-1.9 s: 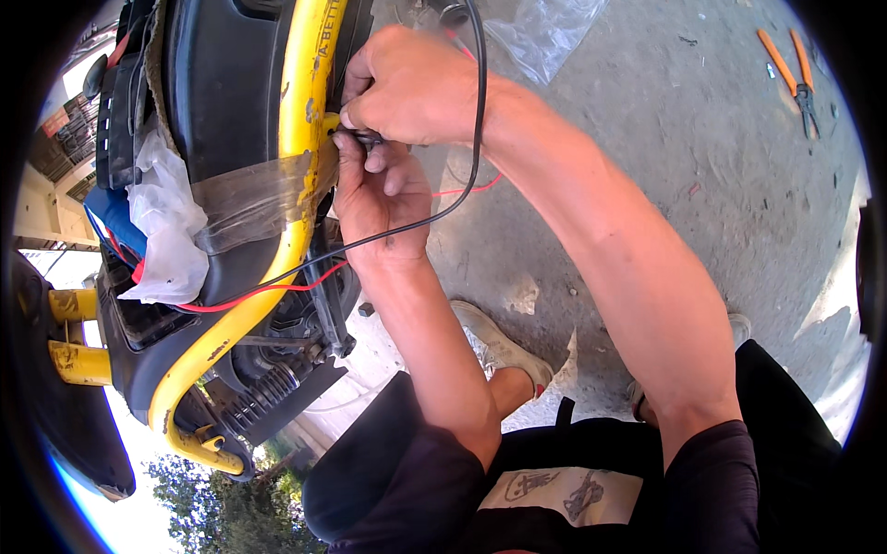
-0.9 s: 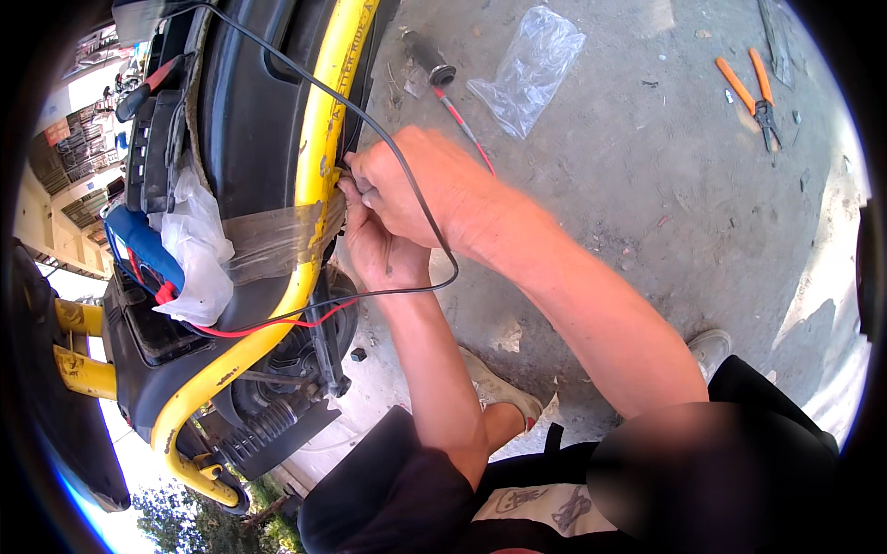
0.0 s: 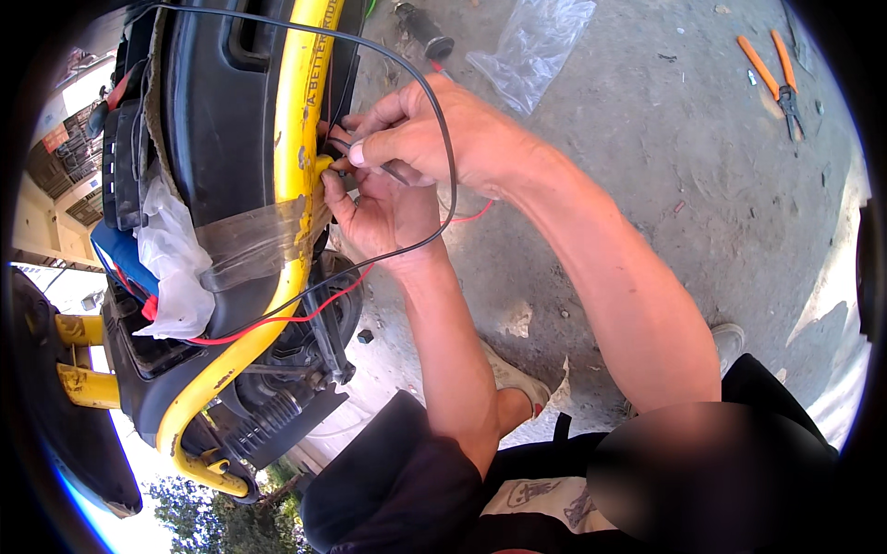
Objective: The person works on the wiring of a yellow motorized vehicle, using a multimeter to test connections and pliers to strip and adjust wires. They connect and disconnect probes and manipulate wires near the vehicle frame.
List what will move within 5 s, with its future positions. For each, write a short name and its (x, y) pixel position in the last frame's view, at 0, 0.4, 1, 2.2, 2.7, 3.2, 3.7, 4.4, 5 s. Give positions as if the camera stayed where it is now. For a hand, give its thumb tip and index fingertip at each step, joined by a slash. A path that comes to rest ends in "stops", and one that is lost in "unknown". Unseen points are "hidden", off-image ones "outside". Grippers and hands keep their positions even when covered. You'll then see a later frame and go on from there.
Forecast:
thin black vehicle wire: (346, 152) (357, 162) (349, 112) (345, 139) (363, 114) (362, 133) (351, 135) (357, 125) (361, 115)
left hand: (324, 177)/(326, 158) (325, 178)/(328, 146) (327, 177)/(322, 138) (329, 173)/(336, 135) (336, 172)/(339, 140) (339, 163)/(347, 139) stops
right hand: (361, 157)/(365, 156) (337, 149)/(349, 161) (367, 108)/(374, 89) (361, 122)/(357, 105) (388, 94)/(399, 72) (361, 132)/(369, 114) (335, 106)/(350, 94) (347, 98)/(371, 62) (365, 89)/(372, 93)

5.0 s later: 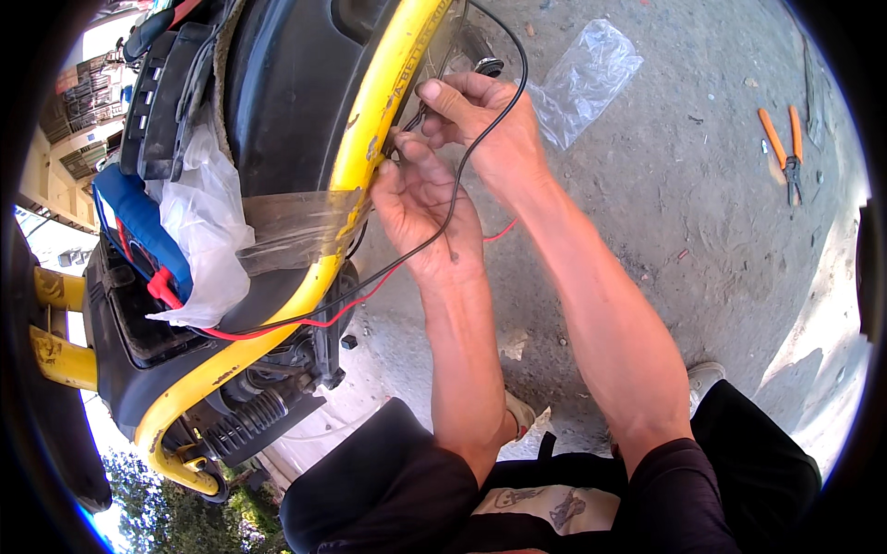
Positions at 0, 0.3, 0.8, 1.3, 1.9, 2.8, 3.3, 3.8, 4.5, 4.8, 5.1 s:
thin black vehicle wire: (414, 119) (415, 119) (387, 172) (388, 177) (393, 160) (391, 156) (399, 161) (392, 158) (393, 159) (396, 170) (411, 170)
left hand: (387, 164)/(391, 136) (384, 162)/(387, 136) (399, 180)/(416, 164) (389, 188)/(400, 170) (385, 157)/(393, 143) (377, 170)/(384, 155) (387, 171)/(393, 151) (387, 162)/(393, 150) (379, 169)/(387, 149) (391, 178)/(397, 165) (399, 187)/(404, 167)
right hand: (426, 93)/(426, 99) (448, 102)/(453, 101) (392, 120)/(388, 113) (389, 110)/(381, 102) (415, 113)/(408, 110) (413, 136)/(396, 129) (401, 148)/(391, 142) (402, 148)/(388, 141) (412, 137)/(403, 131) (411, 141)/(408, 132) (413, 150)/(408, 138)

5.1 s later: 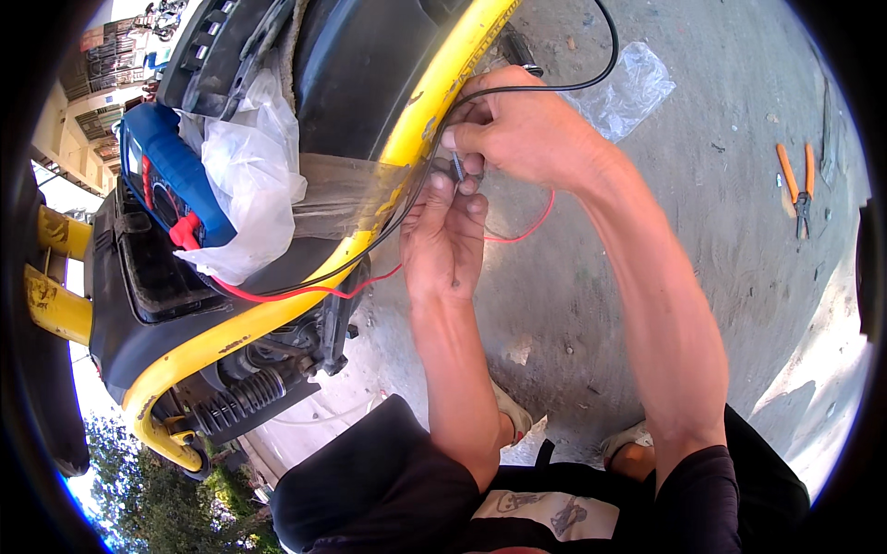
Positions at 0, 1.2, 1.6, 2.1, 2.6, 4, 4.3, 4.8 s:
thin black vehicle wire: (452, 161) (452, 144) (453, 142) (454, 140) (455, 139) stops
left hand: (437, 176)/(443, 158) (443, 172)/(444, 160) (444, 178)/(441, 164) (442, 173)/(447, 163) (440, 174)/(438, 158) (435, 167)/(458, 145) (437, 169)/(454, 150) (439, 168)/(446, 161)
right hand: (459, 141)/(453, 130) (462, 146)/(459, 142) (466, 143)/(458, 141) (472, 141)/(464, 141) (475, 139)/(462, 134) (474, 136)/(472, 137) (474, 139)/(468, 129) (472, 142)/(468, 131)

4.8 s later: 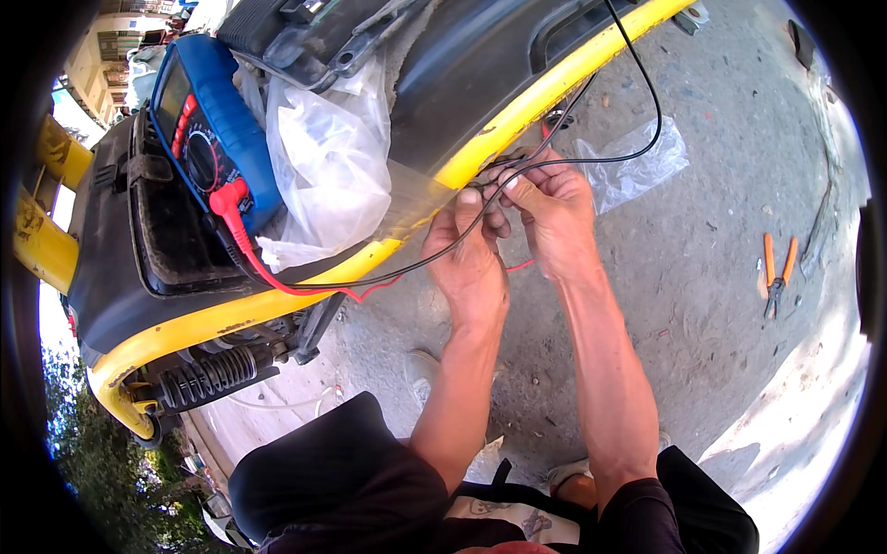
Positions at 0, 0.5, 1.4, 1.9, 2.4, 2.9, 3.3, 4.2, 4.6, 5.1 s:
right hand: (507, 175)/(505, 163) (507, 174)/(509, 160) (506, 171)/(510, 156) (506, 171)/(514, 156) (506, 173)/(509, 157) (507, 173)/(510, 158) (508, 172)/(513, 163) (503, 176)/(507, 172) (499, 174)/(505, 166) (500, 183)/(504, 182)

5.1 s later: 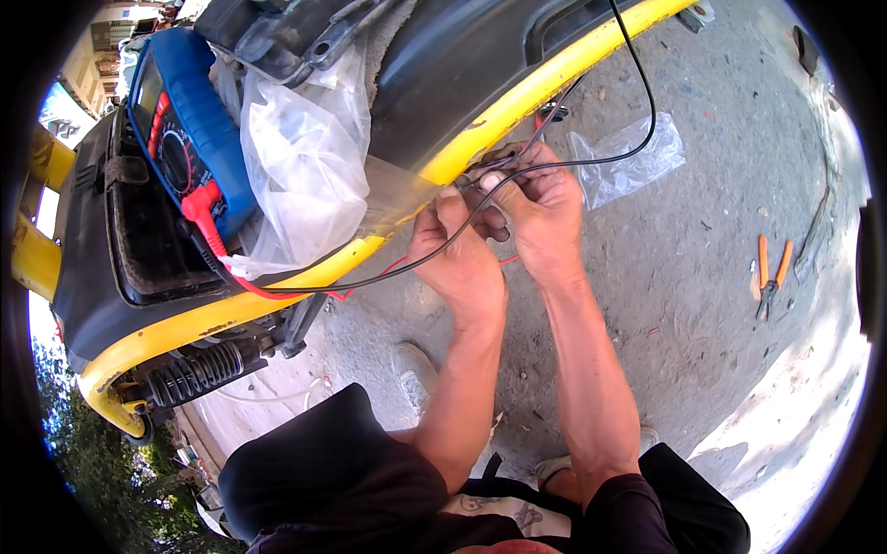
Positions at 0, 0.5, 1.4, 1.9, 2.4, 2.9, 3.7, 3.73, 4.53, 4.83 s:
thin black vehicle wire: (474, 177) (474, 177) (472, 170) (476, 174) (478, 169) (475, 172) (472, 171) (471, 171) (454, 170) (451, 172)
left hand: (448, 186)/(466, 180) (451, 184)/(469, 184) (458, 185)/(460, 181) (464, 182)/(467, 175) (440, 190)/(457, 181) (440, 189)/(463, 181) (451, 186)/(456, 190) stops
right hand: (489, 176)/(494, 175) (487, 174)/(492, 166) (480, 182)/(481, 175) (484, 180)/(486, 163) (493, 173)/(498, 164) (491, 172)/(499, 169) (481, 183)/(483, 163) (480, 185)/(482, 163) (456, 182)/(465, 173) (456, 184)/(478, 160)

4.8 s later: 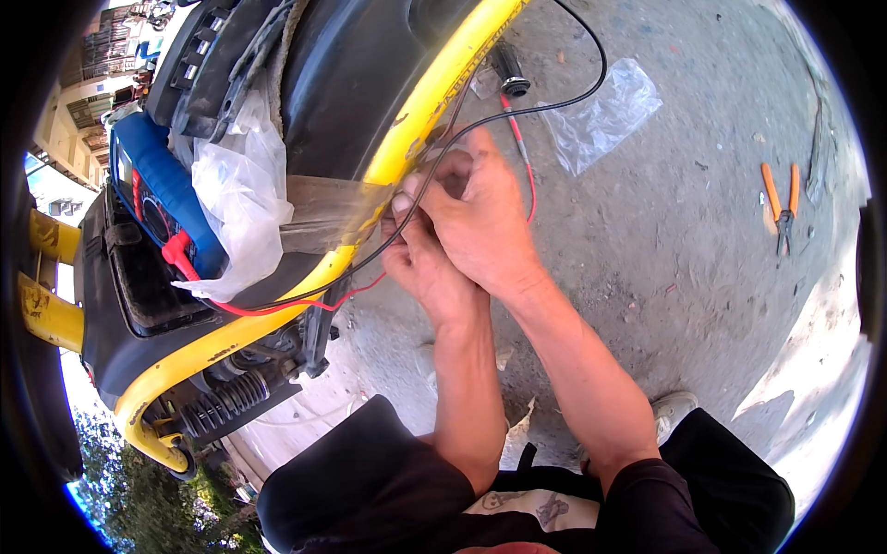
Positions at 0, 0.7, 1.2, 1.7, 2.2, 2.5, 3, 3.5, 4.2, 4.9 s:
thin black vehicle wire: (413, 172) (409, 175) (417, 170) (413, 144) (402, 136) (403, 131) (411, 135) (411, 148) (410, 148) (405, 166)
left hand: (403, 195)/(421, 184) (395, 205)/(416, 209) (428, 176)/(445, 170) (407, 154)/(427, 128) (409, 135)/(431, 112) (402, 131)/(422, 103) (386, 136)/(413, 127) (419, 148)/(432, 130) (415, 170)/(429, 139) (403, 184)/(413, 154)
right hand: (419, 183)/(437, 154) (426, 147)/(421, 139) (438, 161)/(434, 162) (438, 127)/(432, 124) (422, 125)/(424, 122) (425, 130)/(429, 120) (454, 155)/(456, 158) (453, 135)/(453, 135) (416, 137)/(414, 135) (414, 142)/(404, 140)

